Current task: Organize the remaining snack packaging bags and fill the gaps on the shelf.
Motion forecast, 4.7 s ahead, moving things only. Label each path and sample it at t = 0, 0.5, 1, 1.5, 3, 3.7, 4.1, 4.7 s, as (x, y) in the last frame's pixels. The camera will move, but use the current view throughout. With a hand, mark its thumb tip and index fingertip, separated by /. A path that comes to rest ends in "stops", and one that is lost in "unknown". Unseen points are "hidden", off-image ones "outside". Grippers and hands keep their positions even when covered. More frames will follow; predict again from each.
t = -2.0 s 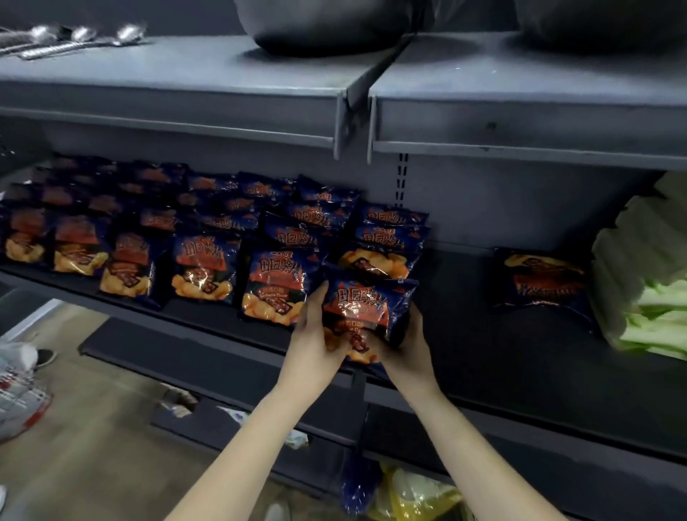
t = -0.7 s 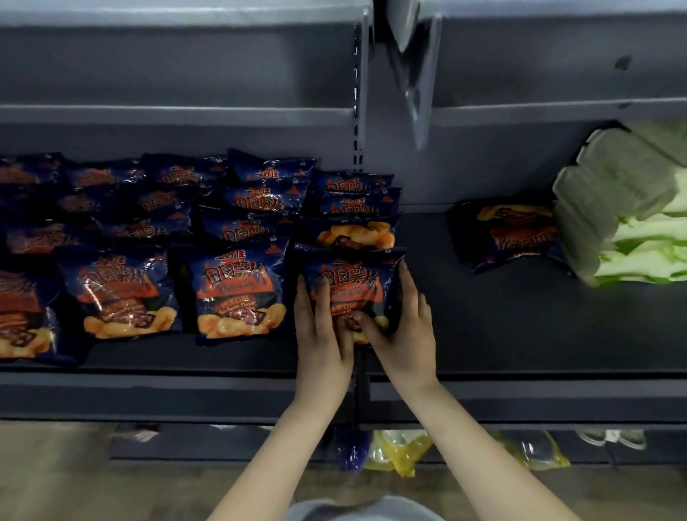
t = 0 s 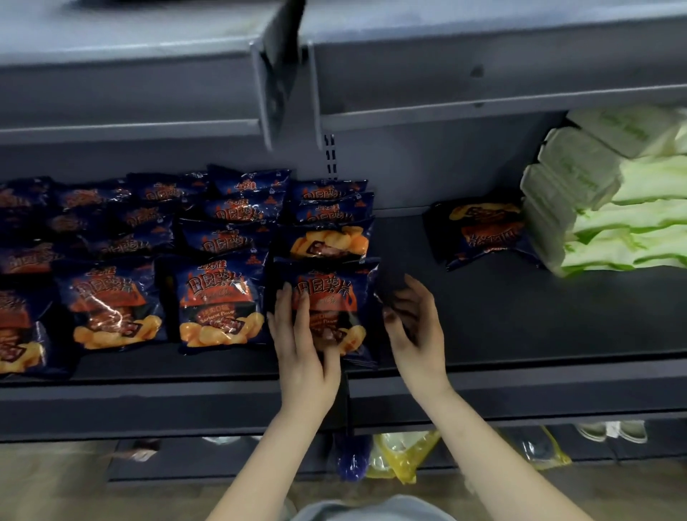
blue and orange chip bag: (483, 229) (483, 229) (483, 229) (481, 222) (494, 273) (484, 326) (369, 393) (21, 472)
left hand: (325, 332)/(308, 288) (482, 332)/(482, 286) (445, 364)/(440, 325) (423, 361)/(434, 334) (468, 354)/(433, 316) (467, 334)/(429, 296) (324, 363)/(291, 324) outside
right hand: (384, 309)/(401, 277) (512, 321)/(518, 290) (471, 336)/(465, 310) (457, 252)/(467, 210) (463, 303)/(467, 260) (484, 293)/(473, 250) (365, 353)/(345, 293) (44, 444)/(76, 384)

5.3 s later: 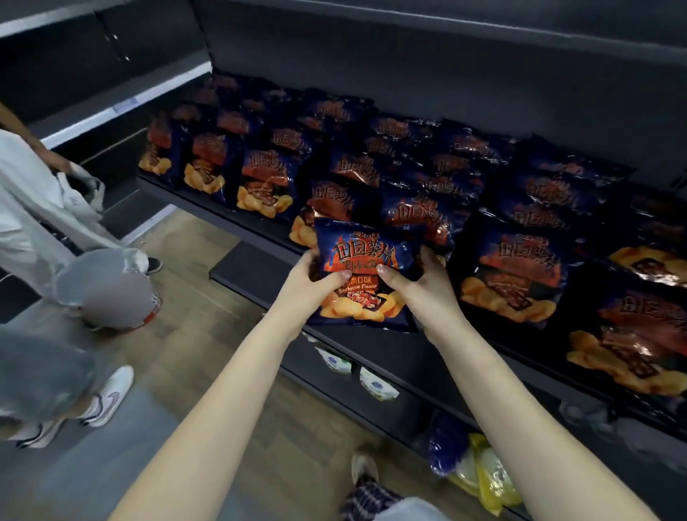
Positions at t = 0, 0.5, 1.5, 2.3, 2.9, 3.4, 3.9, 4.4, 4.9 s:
blue and orange chip bag: (363, 275) (346, 236) (396, 261) (501, 284) (502, 276) (503, 277) (506, 286) stops
blue and orange chip bag: (421, 223) (421, 223) (421, 223) (421, 223) (421, 223) (421, 223) (407, 222) (404, 221) (394, 222)
left hand: (351, 271)/(336, 250) (333, 240)/(335, 214) (373, 259)/(386, 222) (454, 308)/(484, 244) (463, 300)/(487, 240) (460, 293)/(485, 236) (389, 273)/(393, 229) (370, 261)/(386, 218) (292, 251)/(309, 219)
right hand: (374, 264)/(393, 242) (356, 232)/(380, 207) (413, 264)/(459, 249) (535, 317)/(584, 275) (518, 321)/(553, 262) (534, 308)/(552, 268) (424, 291)/(422, 258) (403, 283)/(406, 241) (322, 280)/(321, 247)

